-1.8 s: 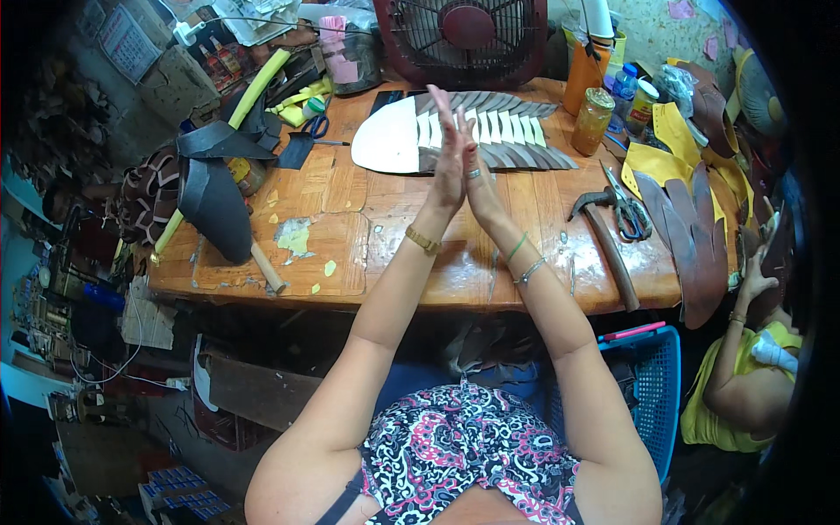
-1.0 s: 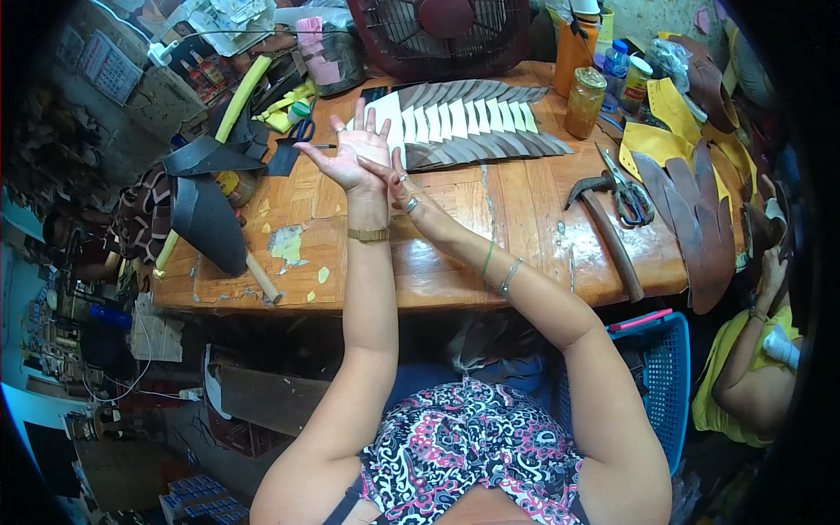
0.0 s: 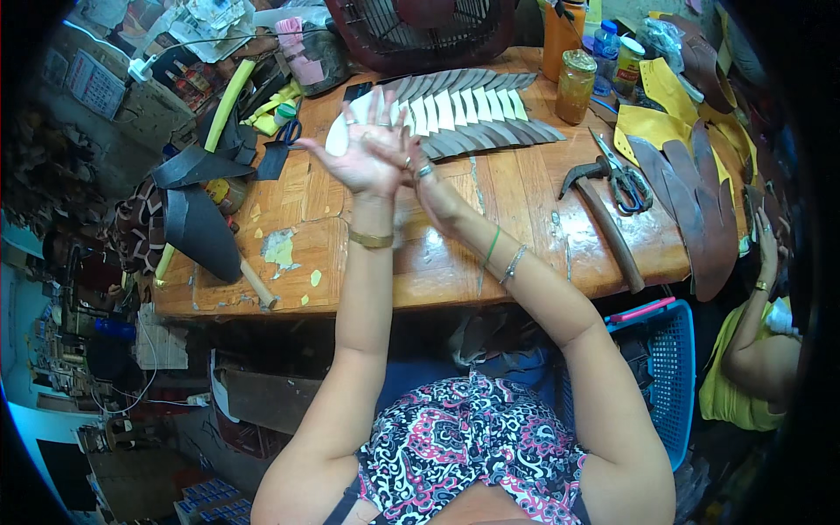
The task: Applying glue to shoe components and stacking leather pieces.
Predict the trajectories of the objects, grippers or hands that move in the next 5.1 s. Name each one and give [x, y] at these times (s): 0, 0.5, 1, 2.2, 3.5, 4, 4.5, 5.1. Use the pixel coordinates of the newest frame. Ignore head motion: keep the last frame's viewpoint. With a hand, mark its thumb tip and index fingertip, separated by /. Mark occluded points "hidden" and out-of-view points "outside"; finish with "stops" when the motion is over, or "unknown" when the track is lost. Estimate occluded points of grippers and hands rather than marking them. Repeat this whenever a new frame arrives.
left hand: [291, 149]/[344, 93] [308, 143]/[352, 95] [309, 140]/[359, 87] [259, 162]/[294, 105] [340, 105]/[303, 90] [414, 107]/[363, 75] unknown
right hand: [419, 138]/[375, 141] [454, 121]/[374, 129] [454, 124]/[373, 139] [414, 143]/[346, 179] [370, 228]/[374, 161] [396, 182]/[386, 151] [407, 172]/[406, 114] [405, 166]/[426, 103]

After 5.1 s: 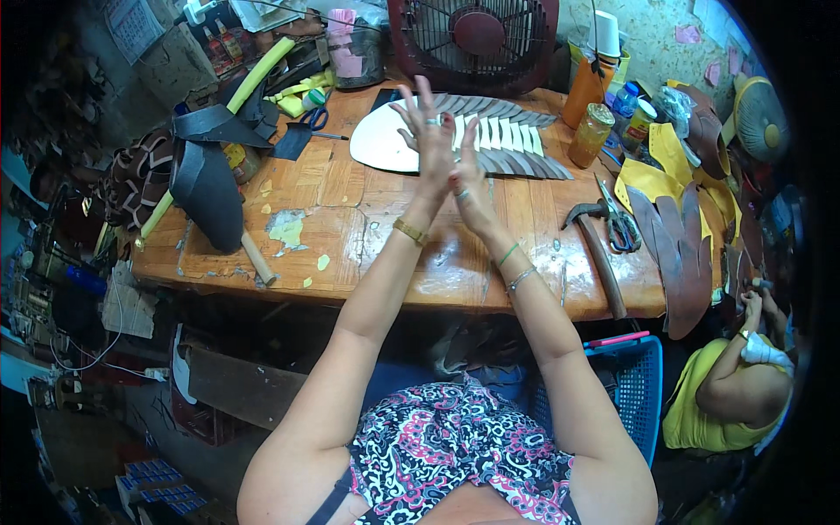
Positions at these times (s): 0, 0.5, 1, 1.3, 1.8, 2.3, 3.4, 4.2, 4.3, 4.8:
left hand: [454, 129]/[427, 90] [403, 119]/[433, 82] [381, 119]/[441, 86] [322, 131]/[357, 78] [481, 146]/[478, 103] [361, 115]/[371, 87] [473, 121]/[482, 116] [484, 129]/[490, 143] [482, 128]/[489, 142] [440, 114]/[447, 120]
right hand: [453, 171]/[473, 121] [510, 147]/[455, 121] [522, 146]/[443, 131] [477, 153]/[428, 138] [503, 147]/[481, 129] [426, 195]/[409, 152] [584, 141]/[501, 102] [579, 139]/[475, 113] [583, 142]/[475, 113] [612, 153]/[523, 95]

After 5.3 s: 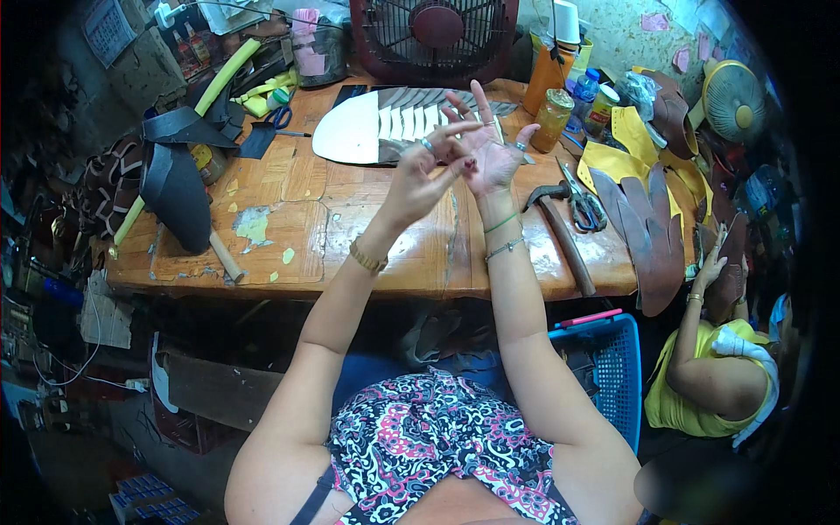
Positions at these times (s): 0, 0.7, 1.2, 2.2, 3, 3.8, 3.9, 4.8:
left hand: [473, 163]/[477, 129] [472, 143]/[460, 119] [441, 125]/[456, 129] [446, 134]/[448, 131] [445, 135]/[434, 120] [431, 127]/[430, 127] [404, 113]/[414, 123] [441, 135]/[440, 136]
right hand: [550, 129]/[473, 84] [523, 123]/[439, 85] [486, 127]/[436, 102] [488, 127]/[449, 99] [480, 127]/[440, 103] [491, 119]/[425, 108] [492, 118]/[428, 105] [454, 132]/[429, 108]

